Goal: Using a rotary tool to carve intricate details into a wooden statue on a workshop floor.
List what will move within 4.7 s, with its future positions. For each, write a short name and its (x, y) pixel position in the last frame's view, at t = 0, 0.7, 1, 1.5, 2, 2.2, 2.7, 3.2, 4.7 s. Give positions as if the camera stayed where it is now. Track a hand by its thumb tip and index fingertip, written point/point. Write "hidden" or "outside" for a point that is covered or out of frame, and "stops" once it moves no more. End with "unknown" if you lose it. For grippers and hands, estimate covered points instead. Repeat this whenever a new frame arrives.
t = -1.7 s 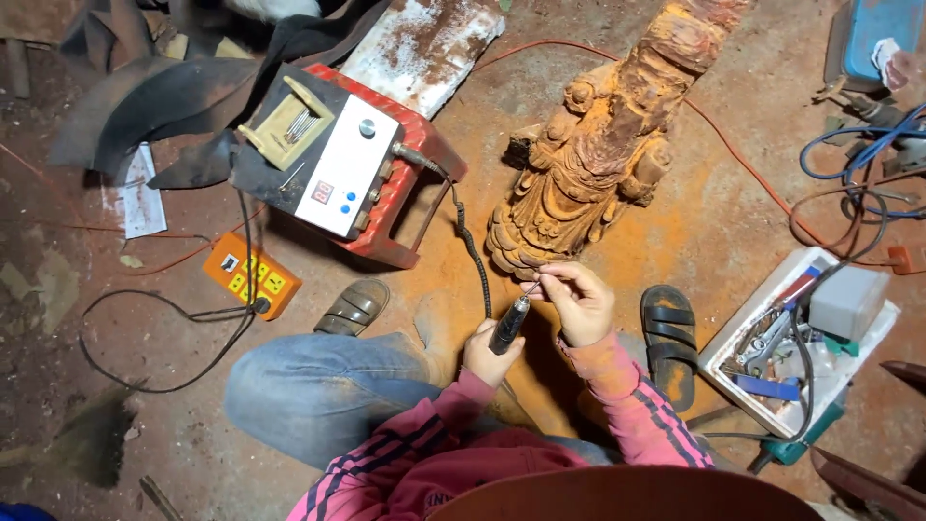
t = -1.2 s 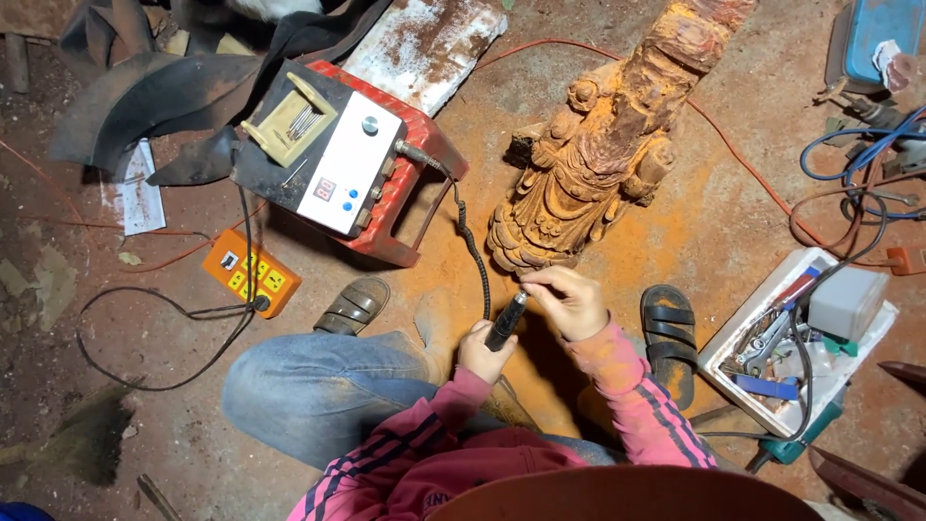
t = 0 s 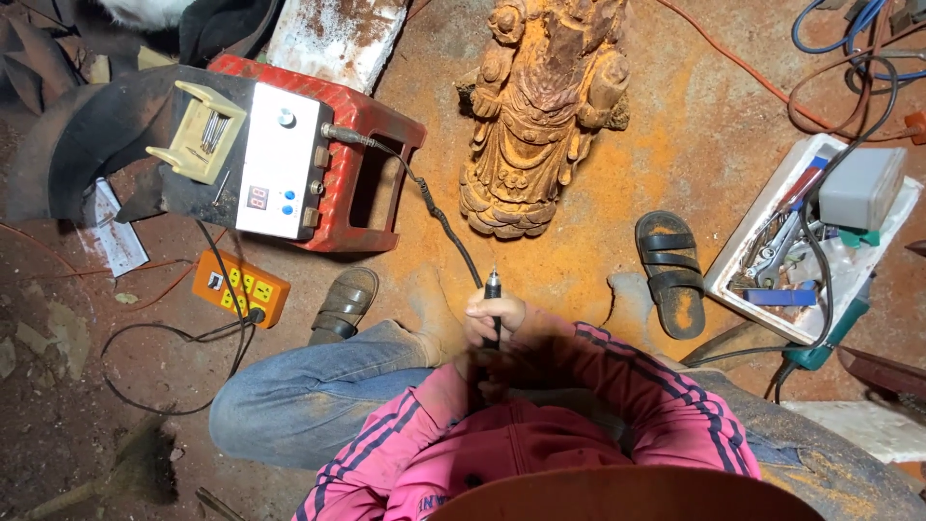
black rotary carving handpiece: (492, 310) (492, 303) (507, 304) (499, 347) (482, 300) (480, 297) (480, 278) (492, 281) (483, 262)
round silver control knob: (287, 119) (287, 119) (287, 119) (290, 115) (278, 100) (290, 108) (286, 109) (301, 116) (299, 108)
left hand: (513, 363)/(510, 355) (510, 332)/(502, 336) (527, 349)/(520, 350) (316, 129)/(286, 103) (288, 104)/(292, 80) (292, 113)/(302, 101) (493, 261)/(480, 234) (311, 121)/(287, 102) (487, 273)/(486, 249)
right hand: (467, 308)/(490, 324) (471, 277)/(497, 294) (487, 283)/(517, 301) (494, 298)/(513, 317) (495, 252)/(501, 268) (500, 248)/(503, 264) (507, 235)/(495, 250) (525, 240)/(515, 255) (505, 237)/(483, 242)

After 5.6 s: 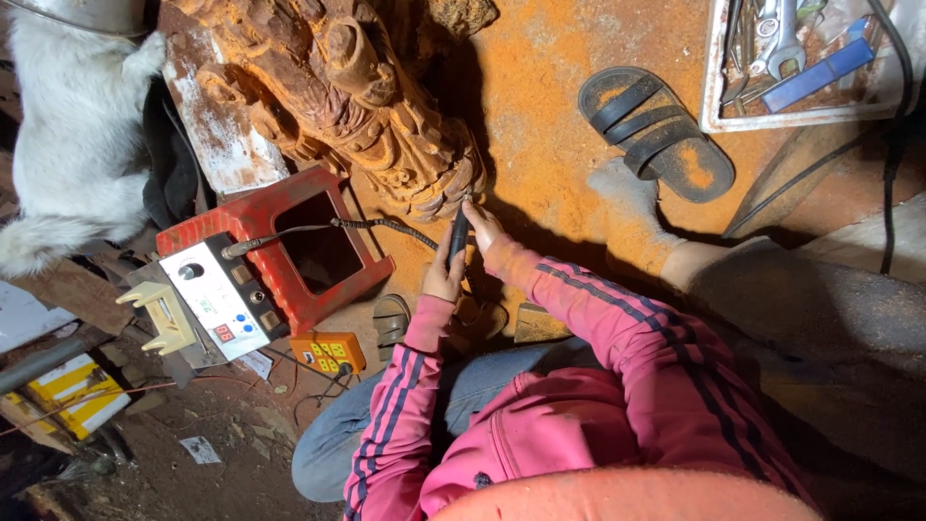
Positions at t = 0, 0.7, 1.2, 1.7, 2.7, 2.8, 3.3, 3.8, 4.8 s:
black rotary carving handpiece: (459, 234) (445, 240) (443, 236) (442, 230) (503, 238) (505, 234) (498, 242) (490, 238) (491, 237)
left hand: (464, 250)/(452, 224) (452, 256)/(442, 225) (445, 254)/(440, 226) (440, 250)/(437, 222) (520, 253)/(508, 240) (520, 250)/(509, 238) (508, 260)/(503, 259) (499, 259)/(494, 260) (500, 256)/(496, 258)
right hand: (465, 198)/(460, 204) (451, 207)/(448, 213) (452, 203)/(454, 210) (453, 205)/(448, 213) (483, 221)/(491, 235) (485, 218)/(492, 230) (483, 220)/(492, 228) stops

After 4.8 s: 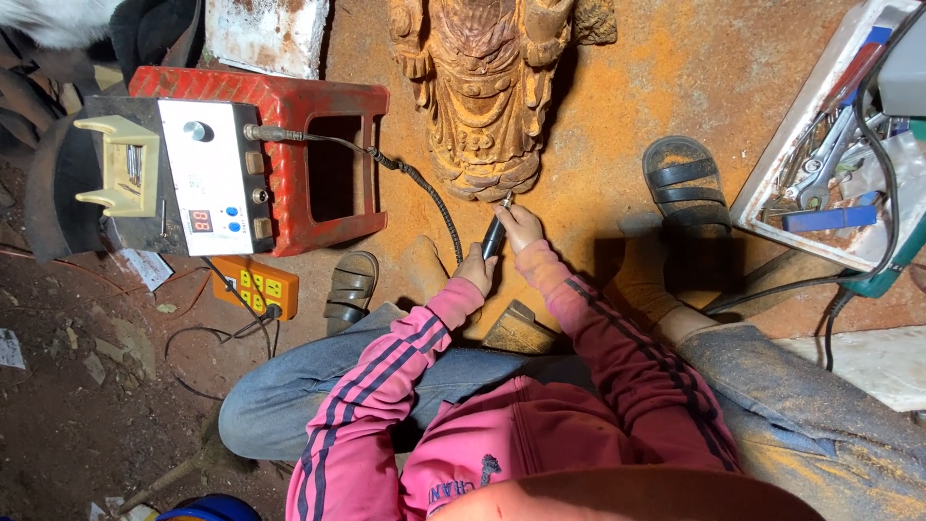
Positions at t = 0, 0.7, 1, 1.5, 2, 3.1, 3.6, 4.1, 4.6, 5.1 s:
left hand: (494, 255)/(486, 255) (496, 266)/(488, 263) (496, 259)/(488, 256) (500, 255)/(491, 253) (497, 261)/(492, 256) (476, 253)/(487, 252) (489, 234)/(483, 247) (496, 231)/(489, 241) (513, 264)/(513, 260) (534, 256)/(528, 263)
right hand: (496, 208)/(497, 220) (476, 226)/(483, 232) (479, 223)/(487, 226) (484, 219)/(491, 221) (481, 222)/(489, 223) (481, 221)/(489, 222) (480, 222)/(489, 227) (479, 220)/(490, 226) (481, 226)/(498, 237) (483, 220)/(498, 222)

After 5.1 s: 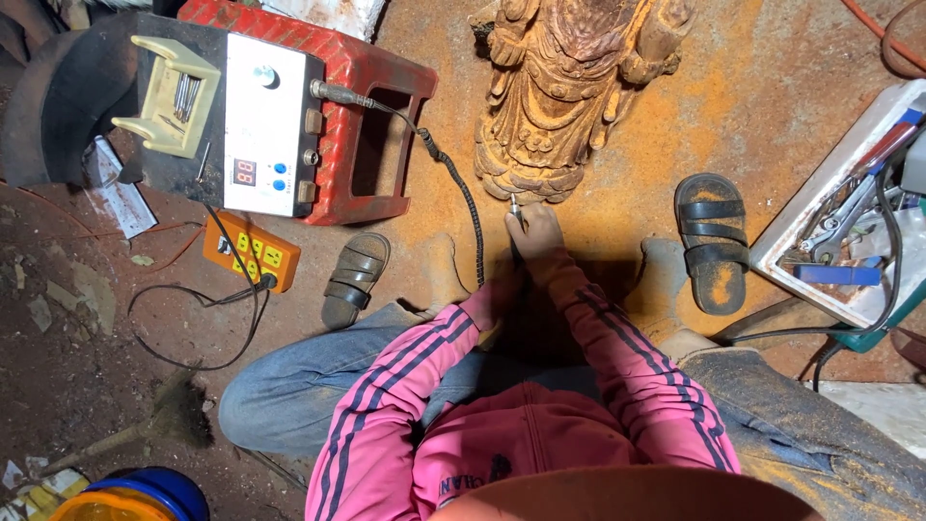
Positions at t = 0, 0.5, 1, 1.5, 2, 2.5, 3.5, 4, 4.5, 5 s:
black rotary carving handpiece: (517, 240) (505, 243) (494, 234) (502, 232) (510, 219) (520, 215) (519, 213) (527, 210) (522, 218) (545, 221)
left hand: (541, 258)/(532, 264) (519, 256)/(516, 258) (494, 254)/(487, 245) (498, 252)/(490, 243) (504, 236)/(495, 231) (515, 232)/(507, 223) (520, 234)/(513, 226) (528, 235)/(519, 230) (537, 236)/(526, 243) (571, 238)/(559, 244)
right hand: (503, 213)/(516, 218) (495, 216)/(510, 223) (492, 210)/(502, 217) (508, 206)/(510, 214) (526, 194)/(523, 199) (533, 186)/(539, 196) (524, 180)/(532, 187) (530, 175)/(536, 186) (513, 179)/(524, 191) (536, 175)/(541, 195)

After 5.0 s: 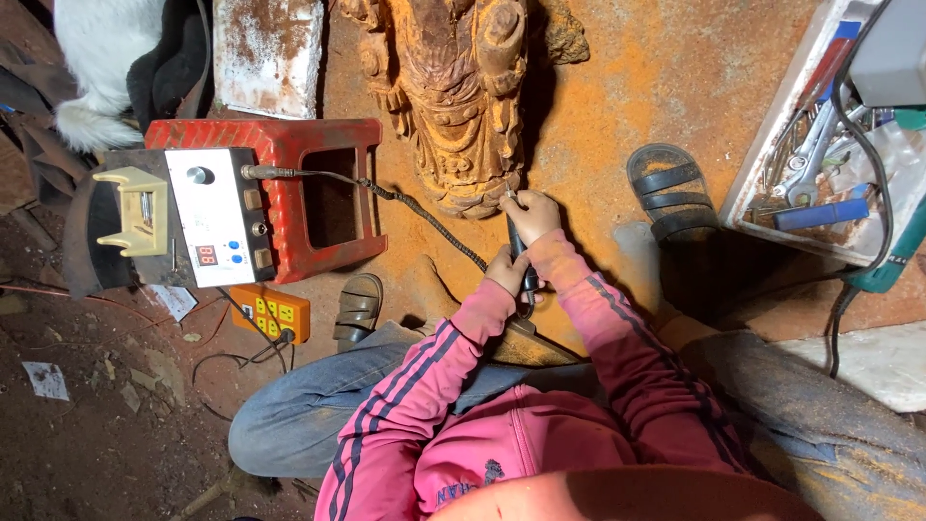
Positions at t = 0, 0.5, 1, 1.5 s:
left hand: (542, 255)/(536, 262) (535, 256)/(531, 265) (533, 258)/(530, 264) (540, 241)/(539, 242)

